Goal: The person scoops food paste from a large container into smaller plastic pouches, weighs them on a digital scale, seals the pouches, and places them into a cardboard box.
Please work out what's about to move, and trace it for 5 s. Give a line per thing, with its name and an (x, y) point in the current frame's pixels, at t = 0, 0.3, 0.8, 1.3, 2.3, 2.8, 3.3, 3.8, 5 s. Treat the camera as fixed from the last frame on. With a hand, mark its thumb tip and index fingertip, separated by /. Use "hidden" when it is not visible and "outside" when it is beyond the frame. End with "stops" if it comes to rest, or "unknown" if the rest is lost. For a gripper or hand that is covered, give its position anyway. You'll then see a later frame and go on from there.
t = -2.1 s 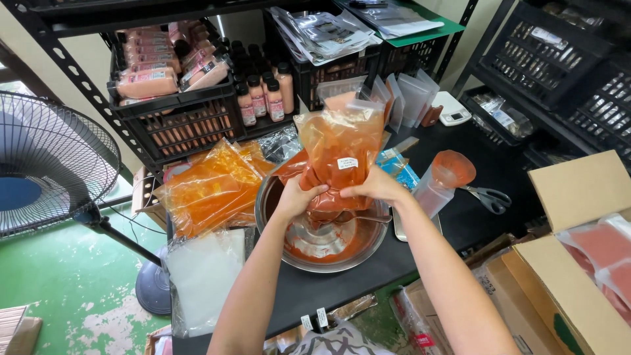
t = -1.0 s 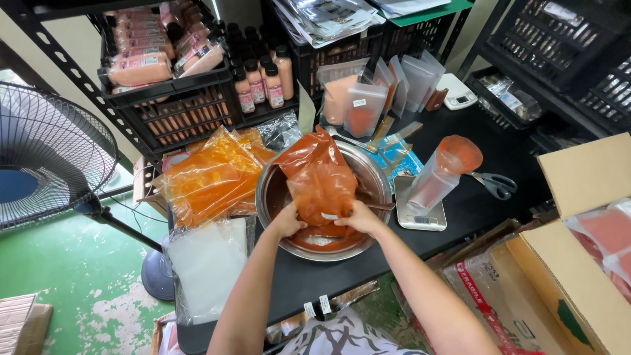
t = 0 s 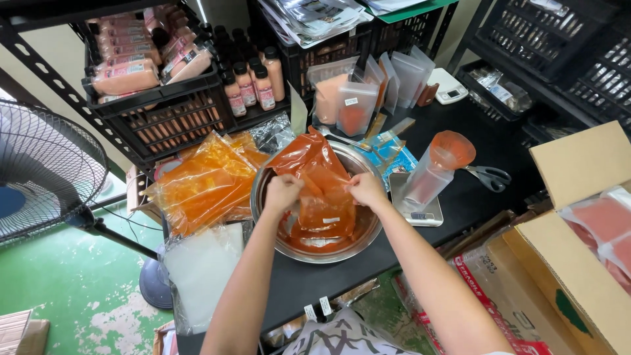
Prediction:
open plastic bag of red-orange seasoning with white label: (324, 205) (322, 206) (327, 207) (327, 216) (309, 223) (321, 233) (332, 230) (334, 228) (335, 220)
metal spoon: hidden hidden (368, 206) (359, 196) (344, 217) (335, 229) (368, 229) (377, 229) (499, 149)
left hand: (304, 185)/(304, 188) (281, 177)/(281, 181) (314, 188)/(311, 187) (321, 175)/(314, 169) (278, 192)/(296, 201) (309, 205)/(303, 203) (317, 225)/(314, 223) (322, 207)/(315, 201) (395, 184)/(400, 181)
right hand: (346, 186)/(346, 184) (357, 184)/(359, 187) (377, 204)/(387, 198) (371, 197)/(370, 192) (328, 217)/(328, 218) (370, 221)/(362, 219) (408, 226)/(399, 224) (424, 223)/(414, 223) (518, 156)/(504, 156)

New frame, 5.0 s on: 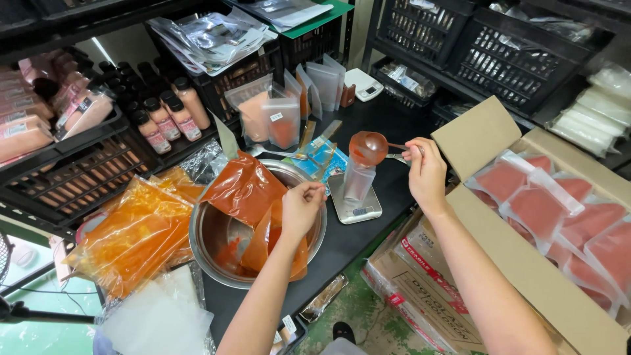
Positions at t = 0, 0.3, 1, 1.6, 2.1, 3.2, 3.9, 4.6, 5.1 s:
metal spoon: (391, 146) (381, 157) (338, 203) (305, 238) (342, 201) (368, 178) (278, 245) (379, 168) (375, 163)
left hand: (323, 191)/(326, 187) (304, 192)/(308, 189) (276, 232)/(265, 221) (259, 227)/(253, 219) (253, 224)/(250, 218) (259, 234)/(255, 230) (249, 240)/(246, 243) (252, 236)/(249, 239) (248, 239)/(245, 243)
right hand: (417, 144)/(406, 146) (399, 155)/(391, 157) (282, 241)/(281, 240) (341, 231)/(331, 229) (394, 198)/(385, 198) (421, 184)/(408, 185) (302, 236)/(293, 238) (429, 173)/(419, 172) (392, 165)/(383, 169)

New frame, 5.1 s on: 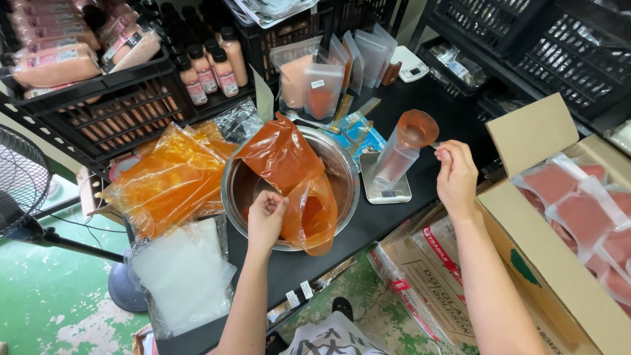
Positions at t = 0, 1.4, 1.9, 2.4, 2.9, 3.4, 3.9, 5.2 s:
open plastic bag of red-orange seasoning with white label: (309, 213) (305, 216) (303, 215) (301, 215) stops
metal spoon: (430, 143) (325, 212) (426, 158) (421, 147) (365, 184) (320, 214) (371, 201) (352, 211)
left hand: (286, 201)/(282, 204) (263, 223)/(263, 224) stops
right hand: (448, 148)/(437, 151) (357, 210)/(348, 208) (478, 170)/(469, 169) (445, 153)/(435, 154) (332, 211)/(327, 213) (350, 210)/(340, 210) (428, 205)/(419, 208) (404, 207)/(397, 208)

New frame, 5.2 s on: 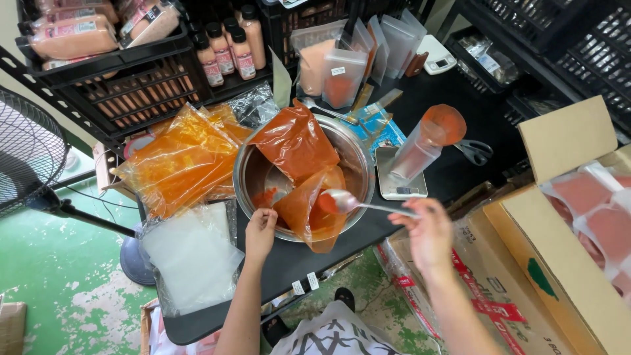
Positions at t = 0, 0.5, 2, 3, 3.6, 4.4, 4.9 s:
metal spoon: (369, 206) (349, 212) (554, 202) (514, 125) (337, 213) stops
orange-stained funnel: (443, 126) (443, 126) (450, 113) (419, 93) (271, 183) stops
translucent zip pouch: (414, 157) (414, 157) (414, 157) (414, 157) (414, 157) (461, 293) (431, 156)
left hand: (272, 213)/(275, 214) (274, 213)/(275, 219) (436, 133)/(430, 133) (405, 122)/(399, 117) (270, 196)/(264, 181) (277, 213)/(273, 202) (283, 216)/(275, 204)
right hand: (423, 205)/(416, 206) (389, 218)/(379, 220) (605, 248)/(598, 243) (572, 156)/(562, 158) (382, 197)/(384, 186) (474, 275)/(476, 283) (445, 170)/(444, 174)

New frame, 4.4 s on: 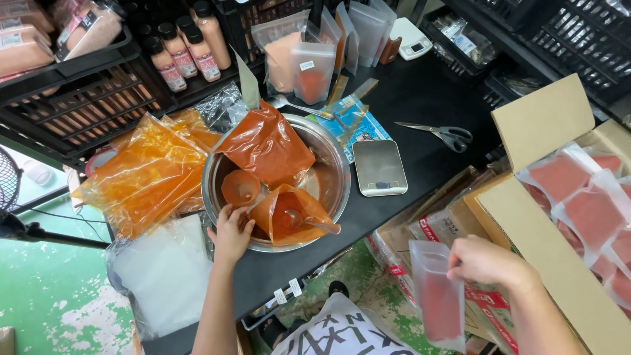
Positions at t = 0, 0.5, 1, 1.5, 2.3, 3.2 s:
translucent zip pouch: (438, 294) (404, 150) (392, 142) (394, 141) (362, 213) (366, 212)
left hand: (250, 221)/(246, 210) (257, 224)/(249, 212) (257, 225)/(249, 212) (256, 224)/(248, 212) (348, 191)/(349, 186) (343, 188)/(347, 184)
right hand: (450, 274)/(453, 282) (420, 163)/(419, 167) (420, 135)/(421, 118) (402, 155)/(406, 143) (363, 210)/(364, 186) (391, 203)/(389, 206)

